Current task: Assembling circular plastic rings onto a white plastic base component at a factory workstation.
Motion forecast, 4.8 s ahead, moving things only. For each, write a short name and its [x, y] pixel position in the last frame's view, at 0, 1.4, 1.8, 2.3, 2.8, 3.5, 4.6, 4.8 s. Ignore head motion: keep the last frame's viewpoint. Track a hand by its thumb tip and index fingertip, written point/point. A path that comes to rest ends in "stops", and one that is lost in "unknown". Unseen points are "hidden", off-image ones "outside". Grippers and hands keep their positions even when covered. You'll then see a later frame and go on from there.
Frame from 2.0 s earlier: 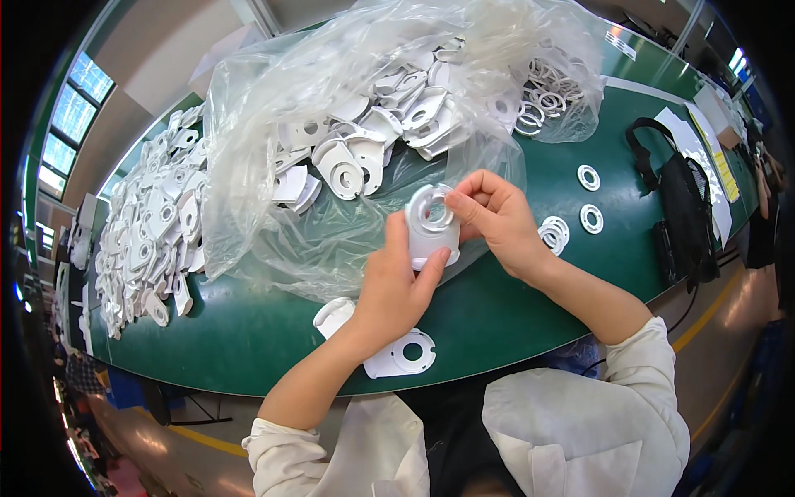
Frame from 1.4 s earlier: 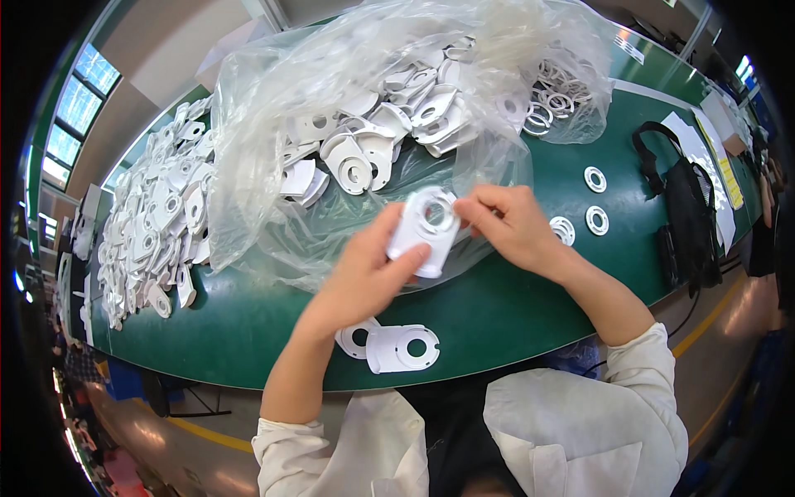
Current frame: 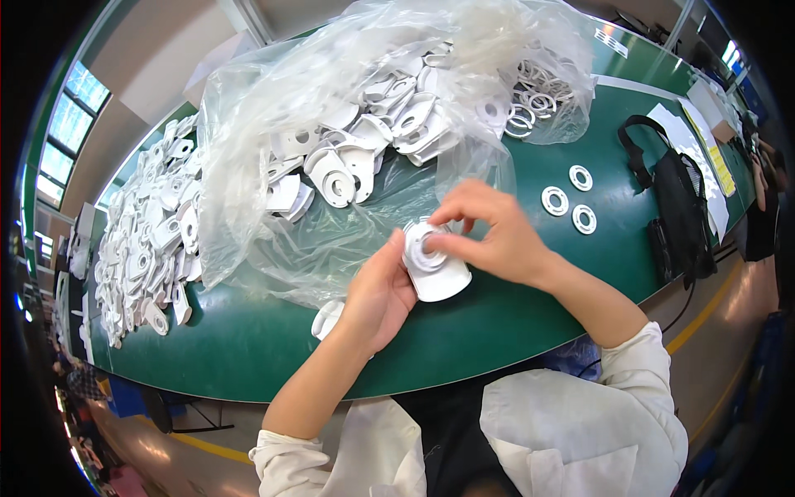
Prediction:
white plastic base plate: [436, 263] [422, 250] [434, 263] [432, 268] [439, 295] [444, 266] [428, 244] [437, 254]
flat white plastic ring: [426, 247] [422, 232] [439, 244] [441, 246] [445, 277] [434, 266] [421, 229] [432, 236]
white C-shaped snap ring: hidden [506, 151] [440, 241] [442, 245] [446, 276] [435, 265] [422, 226] [432, 235]
left hand: [403, 236]/[431, 232] [427, 267]/[428, 242] [437, 271]/[443, 253] [433, 266]/[440, 263] [421, 265]/[421, 275] [414, 256]/[425, 272] [436, 269]/[421, 250] [443, 277]/[428, 254]
right hand: [438, 239]/[437, 220] [502, 153]/[490, 141] [440, 233]/[427, 223] [436, 231]/[426, 219] [438, 252]/[441, 249] [437, 242]/[433, 240] [428, 235]/[432, 225] [433, 223]/[440, 223]

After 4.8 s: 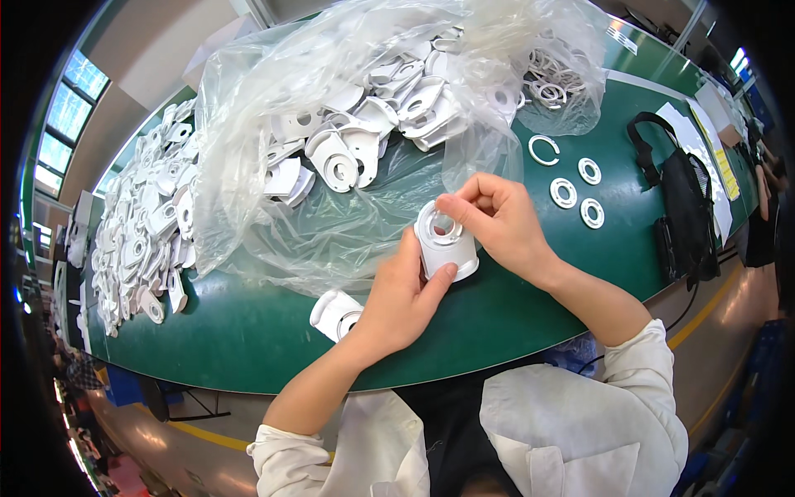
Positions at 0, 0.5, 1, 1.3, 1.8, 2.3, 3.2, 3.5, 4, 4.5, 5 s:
white plastic base plate: [446, 242] [440, 235] [440, 236] [445, 238] [444, 236] [445, 236] [444, 237] [442, 236] [265, 168] hidden hidden
white plastic base plate: [338, 317] [338, 317] [338, 317] [338, 317] [338, 317] [338, 317] [338, 317] [338, 317] [338, 317] [338, 317] [378, 326]
left hand: [451, 266]/[435, 242] [443, 262]/[433, 231] [444, 263]/[432, 234] [449, 263]/[437, 230] [447, 260]/[439, 230] [441, 259]/[445, 235] [445, 260]/[440, 231] [440, 259]/[437, 231] [267, 194]/[272, 197] [200, 229]/[182, 200] [370, 343]/[382, 309]
right hand: [443, 209]/[450, 210] [447, 222]/[442, 197] [446, 231]/[449, 208] [442, 219]/[443, 209] [443, 217]/[442, 204] [455, 208]/[442, 199] [450, 207]/[441, 198] [444, 233]/[442, 204] [492, 163]/[480, 166] [497, 162]/[488, 156] [566, 192]/[564, 173]

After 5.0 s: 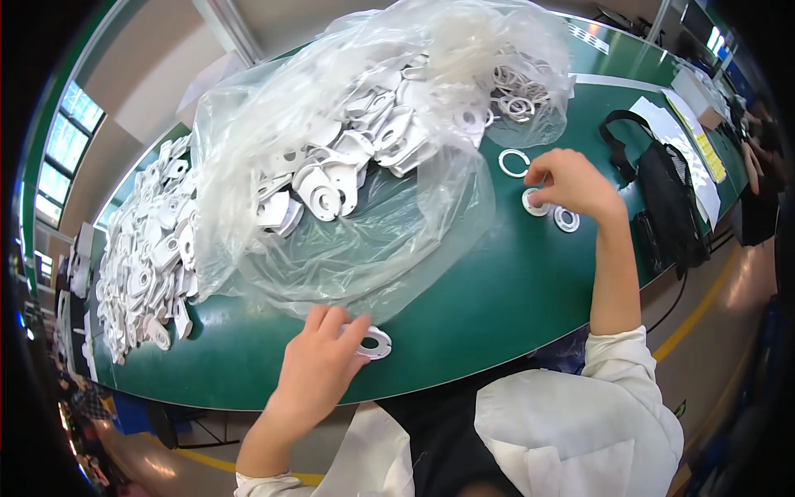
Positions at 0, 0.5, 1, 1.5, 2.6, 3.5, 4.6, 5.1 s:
white plastic base plate: [365, 340] [422, 255] [401, 261] [418, 261] [425, 276] [428, 255] [420, 253] [422, 251]
flat white plastic ring: [537, 201] [469, 192] [400, 242] [418, 244] [432, 261] [415, 259] [418, 236] [415, 239]
white C-shaped snap ring: [514, 163] [514, 163] [514, 162] [469, 183] [433, 259] [418, 257] [419, 235] [415, 237]
left hand: [360, 357]/[369, 325] [403, 234]/[428, 235] [395, 242]/[407, 239] [421, 274]/[419, 237] [430, 273]/[433, 243] [389, 245]/[412, 253] [431, 272]/[405, 246] [433, 272]/[410, 243]
right hand: [538, 200]/[535, 182] [475, 178]/[474, 168] [518, 162]/[520, 153] [475, 163]/[471, 161] [430, 242]/[426, 238] [428, 227]/[417, 231] [418, 241]/[433, 237] [419, 230]/[439, 238]

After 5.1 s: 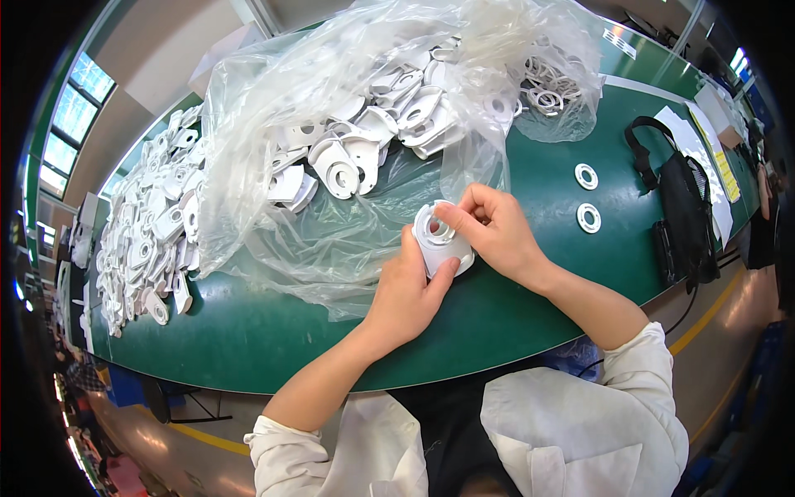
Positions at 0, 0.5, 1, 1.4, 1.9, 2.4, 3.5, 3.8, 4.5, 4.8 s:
white plastic base plate: [442, 239] [442, 236] [445, 239] [443, 239] [442, 239] [446, 241] [448, 237] [415, 227] [431, 249] [426, 252]
flat white plastic ring: [437, 225] [436, 220] [442, 223] [439, 224] [438, 224] [443, 226] [421, 213] [414, 210] [437, 231] [447, 194]
white C-shaped snap ring: [436, 224] [436, 219] [442, 221] [438, 223] [438, 223] [442, 224] [439, 225] [438, 226] [467, 239] [493, 215]
left hand: [452, 262]/[430, 229] [452, 257]/[436, 231] [452, 260]/[432, 223] [451, 259]/[434, 224] [451, 258]/[433, 225] [455, 259]/[434, 224] [451, 259]/[438, 201] [405, 219]/[416, 200] [408, 222]/[445, 241] [397, 216]/[433, 233]
right hand: [441, 217]/[461, 226] [449, 215]/[454, 216] [449, 235]/[453, 224] [445, 208]/[439, 212] [447, 236]/[440, 212] [439, 219]/[444, 213] [464, 219]/[446, 212] [459, 214]/[441, 196] [445, 235]/[457, 216] [467, 200]/[473, 196]

